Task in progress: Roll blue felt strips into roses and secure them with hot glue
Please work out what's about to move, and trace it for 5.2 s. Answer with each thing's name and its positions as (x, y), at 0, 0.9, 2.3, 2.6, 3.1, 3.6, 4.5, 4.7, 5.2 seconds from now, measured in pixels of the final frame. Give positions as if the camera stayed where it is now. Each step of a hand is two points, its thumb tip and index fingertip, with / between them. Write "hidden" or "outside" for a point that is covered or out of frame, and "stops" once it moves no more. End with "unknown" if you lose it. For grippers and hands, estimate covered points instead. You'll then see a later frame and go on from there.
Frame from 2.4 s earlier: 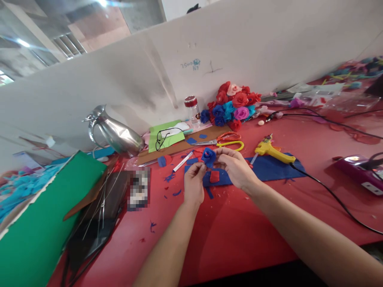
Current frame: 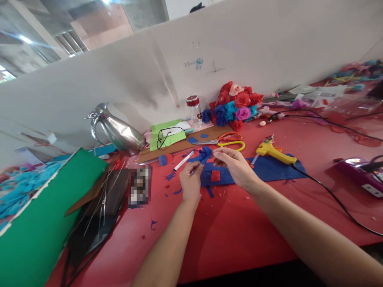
right hand: (213, 153)/(213, 158) (211, 163)/(210, 163) (209, 163)/(210, 166) (206, 162)/(209, 165) (212, 152)/(214, 164) (224, 145)/(221, 153) (206, 163)/(207, 164) stops

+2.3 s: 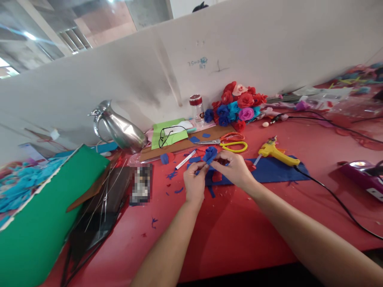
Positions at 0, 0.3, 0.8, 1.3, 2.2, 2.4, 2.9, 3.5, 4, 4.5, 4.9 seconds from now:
right hand: (212, 162)/(213, 166) (209, 161)/(212, 165) (215, 151)/(217, 163) (227, 145)/(224, 153) (209, 163)/(209, 163) (209, 162)/(210, 163) (208, 161)/(211, 163) (206, 167)/(208, 168) (206, 168)/(205, 169) stops

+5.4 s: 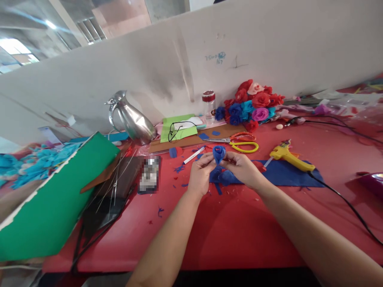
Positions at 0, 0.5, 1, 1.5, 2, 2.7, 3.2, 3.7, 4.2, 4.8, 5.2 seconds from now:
left hand: (221, 161)/(222, 157) (220, 160)/(221, 157) (220, 161)/(222, 156) (222, 162)/(217, 157) (217, 160)/(217, 160) (222, 161)/(222, 162) (216, 157)/(216, 160) (219, 161)/(220, 162) (219, 159)/(219, 162) (217, 157)/(214, 160) (221, 160)/(216, 163)
right hand: (216, 163)/(215, 164) (217, 163)/(219, 166) (217, 162)/(217, 165) (219, 161)/(221, 163) (220, 161)/(220, 164) (217, 164)/(221, 167) (221, 161)/(221, 162) (228, 156)/(228, 160) (232, 151)/(232, 158) (224, 154)/(225, 157) (216, 163)/(216, 164)

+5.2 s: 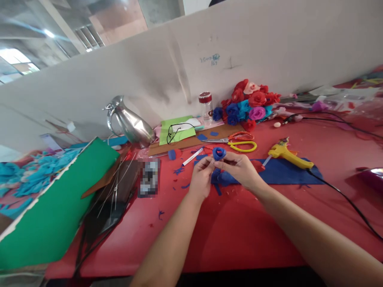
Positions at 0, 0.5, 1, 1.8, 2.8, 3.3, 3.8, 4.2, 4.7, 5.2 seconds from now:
blue felt rose: (219, 154) (216, 151) (213, 148) (219, 150) (221, 151) (222, 150) (222, 150) (222, 149) (222, 150) (218, 148)
left hand: (219, 161)/(214, 164) (219, 160)/(216, 161) (215, 158)/(212, 156) (213, 161)/(217, 159) (215, 164)/(221, 160) (214, 164)/(221, 158) (215, 164)/(222, 158) (216, 162)/(220, 156) (216, 162)/(220, 158) (212, 160)/(215, 157)
right hand: (214, 164)/(214, 164) (215, 159)/(216, 163) (216, 160)/(214, 158) (218, 159)/(220, 164) (220, 159)/(223, 164) (221, 159)/(223, 163) (221, 159)/(223, 164) (220, 157)/(223, 163) (218, 158)/(222, 163) (218, 160)/(220, 164)

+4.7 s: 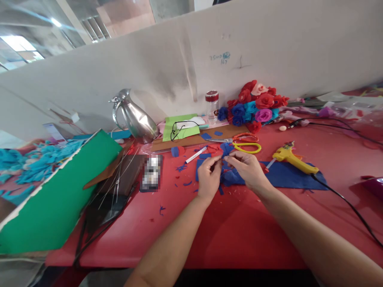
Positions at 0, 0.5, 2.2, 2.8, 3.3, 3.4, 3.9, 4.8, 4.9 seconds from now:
blue felt rose: (227, 149) (223, 148) (219, 148) (218, 148) (225, 152) stops
yellow hot glue gun: (287, 155) (287, 155) (309, 144) (265, 159) (253, 161) stops
left hand: (220, 161)/(224, 158) (216, 159)/(219, 156) (212, 158)/(216, 156) (211, 158)/(215, 156) (216, 161)/(220, 158) stops
right hand: (223, 157)/(227, 163) (222, 159)/(224, 164) (292, 152)/(294, 154) (249, 165)/(250, 167) (242, 169)/(241, 167) (242, 169)/(240, 166) (242, 170)/(241, 168) (241, 169)/(239, 167) (241, 170)/(238, 166)

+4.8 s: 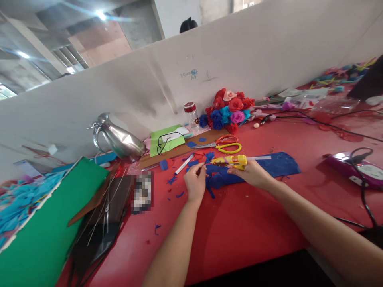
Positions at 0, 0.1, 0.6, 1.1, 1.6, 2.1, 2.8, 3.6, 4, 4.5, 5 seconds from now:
blue felt rose: (209, 158) (210, 158) (212, 159) (211, 161) (213, 161) (213, 161) (212, 166) (209, 159) (204, 156) (203, 155) (210, 155)
left hand: (203, 167)/(205, 164) (203, 167)/(206, 164) (203, 168)/(208, 165) (204, 169)/(208, 166) (205, 169)/(209, 166) (204, 169)/(208, 166) (204, 170)/(208, 168) (202, 168)/(205, 168) (205, 165)/(205, 167) (206, 163)/(206, 165) (210, 165)/(211, 166)
right hand: (227, 170)/(225, 169) (227, 171)/(225, 168) (226, 170)/(226, 169) (228, 167)/(228, 168) (228, 169)/(228, 168) (227, 170)/(231, 171) (228, 169)/(237, 171) (232, 168)/(236, 166) (232, 164)/(232, 163) (229, 166)/(226, 162) (227, 169)/(234, 172)

